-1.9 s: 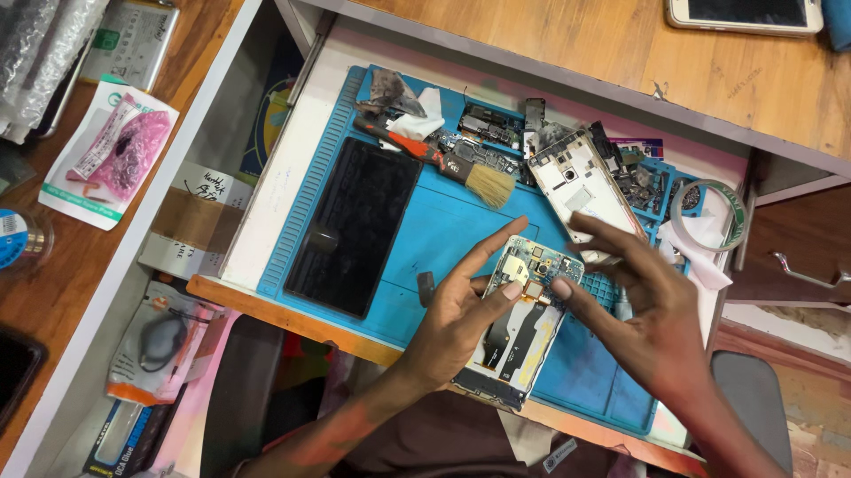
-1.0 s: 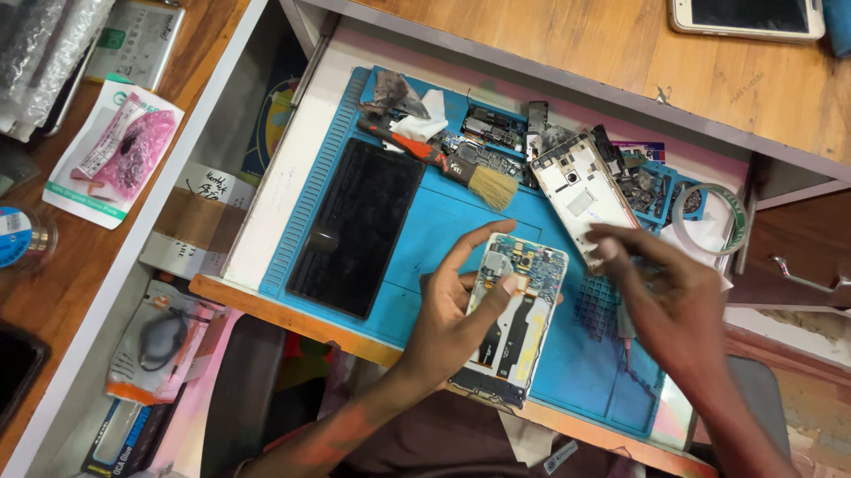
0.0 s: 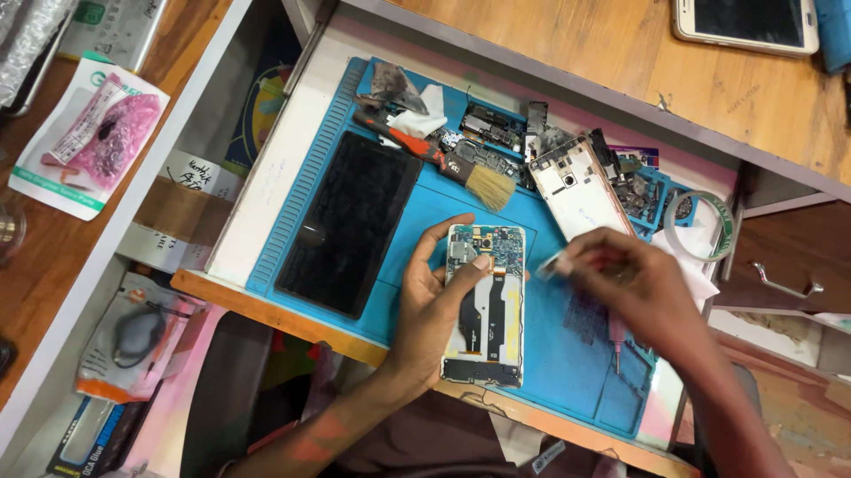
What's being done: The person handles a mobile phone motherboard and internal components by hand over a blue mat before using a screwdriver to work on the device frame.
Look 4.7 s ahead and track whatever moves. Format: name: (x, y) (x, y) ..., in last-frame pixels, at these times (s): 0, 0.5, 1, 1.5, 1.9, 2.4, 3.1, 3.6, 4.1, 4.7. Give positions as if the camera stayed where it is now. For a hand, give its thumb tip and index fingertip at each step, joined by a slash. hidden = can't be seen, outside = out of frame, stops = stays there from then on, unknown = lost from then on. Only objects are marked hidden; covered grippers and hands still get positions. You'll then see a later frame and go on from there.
opened phone with exposed motherboard: (484, 305) (483, 305) (472, 295) (470, 286) (482, 296) (480, 297) (480, 297) (480, 297) (480, 297) (489, 275)
white phone back cover: (580, 200) (578, 208) (567, 221) (552, 281) (559, 296) (556, 293) (558, 297) (580, 284) stops
silver precision screwdriver: (617, 327) (617, 327) (617, 327) (617, 327) (617, 327) (626, 311) (642, 300) (680, 290) (653, 281) (646, 282)
small SIM card tray: (549, 266) (529, 288) stops
left hand: (485, 263)/(472, 219) (480, 262)/(481, 235) (466, 250)/(465, 236) (448, 236)/(459, 210) (469, 251)/(465, 207) (438, 246)/(455, 192) (467, 262)/(474, 233) (466, 263)/(476, 238) (482, 368)/(508, 250) (472, 362)/(521, 267)
right hand: (564, 269)/(561, 256) (620, 236)/(635, 218) (612, 251)/(607, 241) (582, 327)/(588, 326) (596, 347)/(612, 369) (626, 315)/(627, 307) (585, 307)/(621, 309) (613, 292)/(645, 310) (640, 287)/(687, 233) (622, 284)/(670, 230)

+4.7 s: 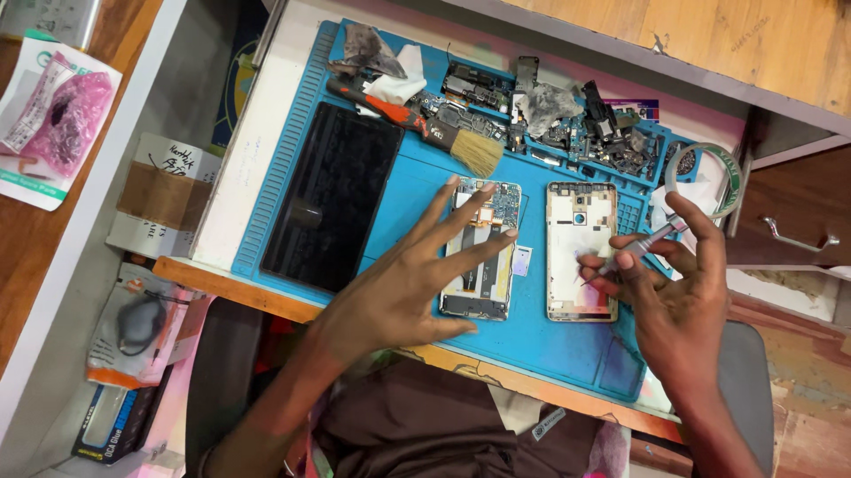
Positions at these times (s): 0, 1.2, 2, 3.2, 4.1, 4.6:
silver precision screwdriver: (634, 250) (624, 261) (567, 270) (580, 356) (593, 342) (606, 331)
left hand: (468, 341)/(514, 241) (490, 292)/(488, 198) (513, 325)/(513, 305) (514, 342)/(513, 322) stops
right hand: (624, 255)/(675, 194) (614, 265)/(650, 208) (571, 277)/(597, 233) (550, 367)/(626, 361) (584, 347)/(581, 316) (575, 339)/(594, 303)

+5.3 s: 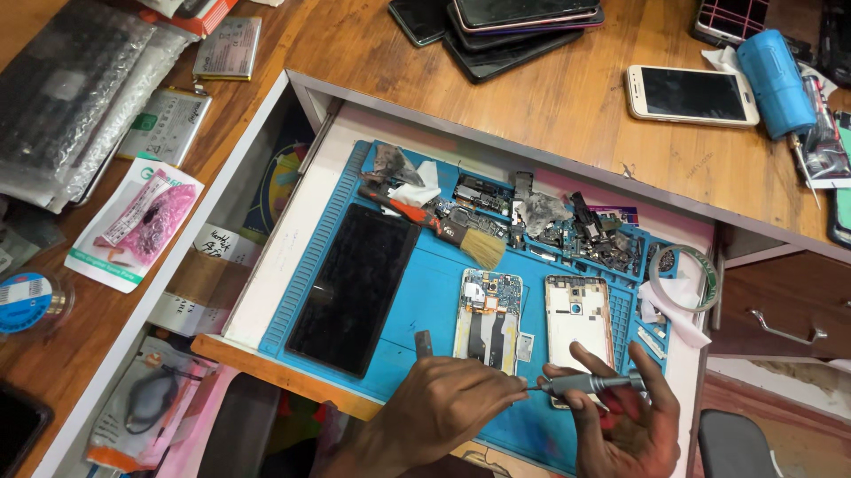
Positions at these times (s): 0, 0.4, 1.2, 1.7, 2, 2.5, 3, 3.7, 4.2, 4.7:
silver precision screwdriver: (589, 384) (591, 388) (599, 393) (598, 394) (597, 394) (595, 392) (608, 375) (615, 285) (577, 270) (565, 275)
left hand: (517, 402)/(518, 390) (516, 400)/(521, 385) (520, 402)/(523, 388) (523, 402)/(523, 384) (522, 402)/(524, 383) (518, 403)/(523, 383) (487, 369)/(504, 362) (493, 370)/(497, 356) (484, 351)/(491, 305) (488, 353)/(491, 307)
right hand: (578, 387)/(638, 345) (580, 392)/(640, 350) (586, 397)/(652, 361) (583, 400)/(650, 363) (583, 398)/(649, 362) (582, 397)/(647, 360) (599, 376)/(664, 336) (618, 289)/(639, 257) (566, 279)/(605, 231) (557, 285)/(594, 233)

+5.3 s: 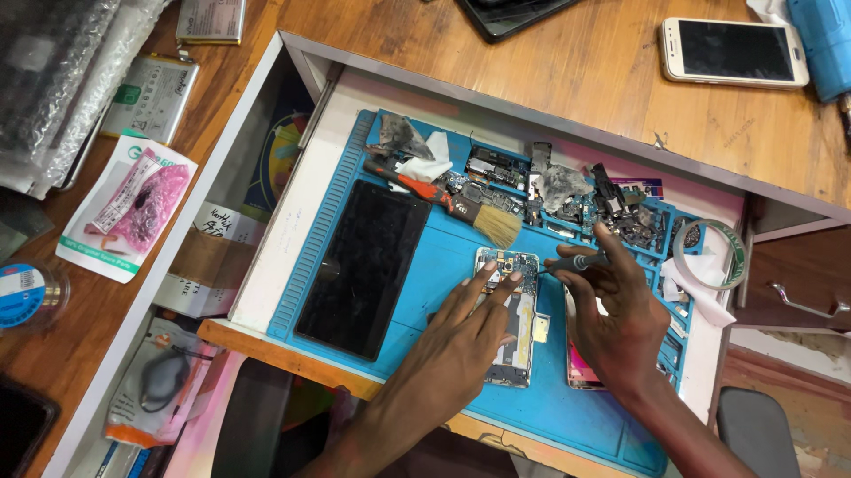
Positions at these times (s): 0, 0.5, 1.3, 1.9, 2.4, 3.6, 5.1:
silver precision screwdriver: (572, 263) (561, 265) (559, 267) (561, 264) (587, 261) (556, 323) (559, 329)
left hand: (500, 334)/(503, 296) (508, 340)/(507, 323) (502, 329)/(489, 321) (505, 343)/(492, 331) (506, 337)/(493, 331) (505, 336)/(503, 323) (505, 341)/(504, 327)
right hand: (568, 271)/(602, 225) (568, 277)/(570, 240) (583, 276)/(570, 240) (579, 272)/(568, 236) (580, 270)/(629, 213) (542, 338)/(586, 292) (548, 345)/(599, 301)

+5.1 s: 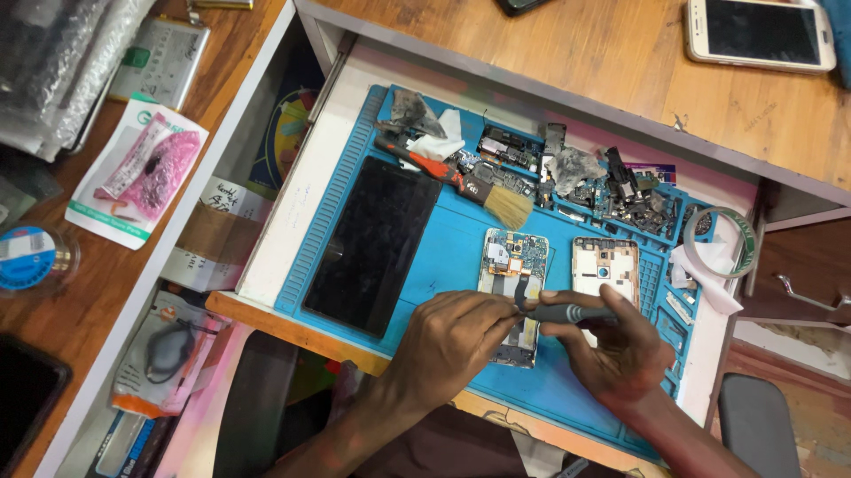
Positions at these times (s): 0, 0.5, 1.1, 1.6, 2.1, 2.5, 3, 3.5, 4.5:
silver precision screwdriver: (565, 313) (598, 270) (593, 208) (581, 207) (565, 214) (552, 214) (550, 214) (548, 221) (626, 289)
left hand: (510, 323)/(510, 310) (523, 336)/(494, 246) (508, 311)/(501, 269) (500, 308)/(515, 258) (504, 311)/(514, 258) (505, 313)/(517, 260) (491, 315)/(528, 273) (490, 301)/(509, 271) (505, 299)/(504, 262)
right hand: (553, 329)/(609, 286) (585, 281)/(652, 227) (584, 219)/(636, 162) (569, 220)/(616, 157) (557, 223)/(590, 167) (551, 228)/(559, 184) (555, 224)/(555, 181) (555, 230)/(558, 188) (620, 302)/(663, 240)

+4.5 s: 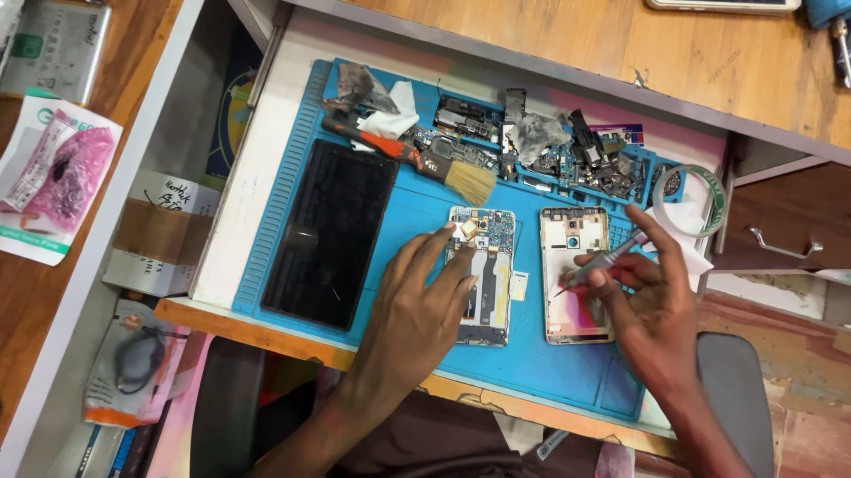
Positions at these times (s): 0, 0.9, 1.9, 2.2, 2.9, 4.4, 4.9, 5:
silver precision screwdriver: (598, 263) (594, 266) (504, 202) (502, 204) (504, 205) (502, 208) stops
left hand: (472, 284)/(470, 245) (505, 326)/(506, 291) (453, 274)/(438, 243) (453, 275)/(439, 244) (453, 277)/(439, 249) (452, 278)/(442, 252) (447, 278)/(449, 258) (447, 277)/(449, 257)
right hand: (592, 277)/(634, 209) (587, 278)/(627, 216) (494, 217)/(526, 152) (489, 220)/(524, 155) (490, 222)/(525, 157) stops

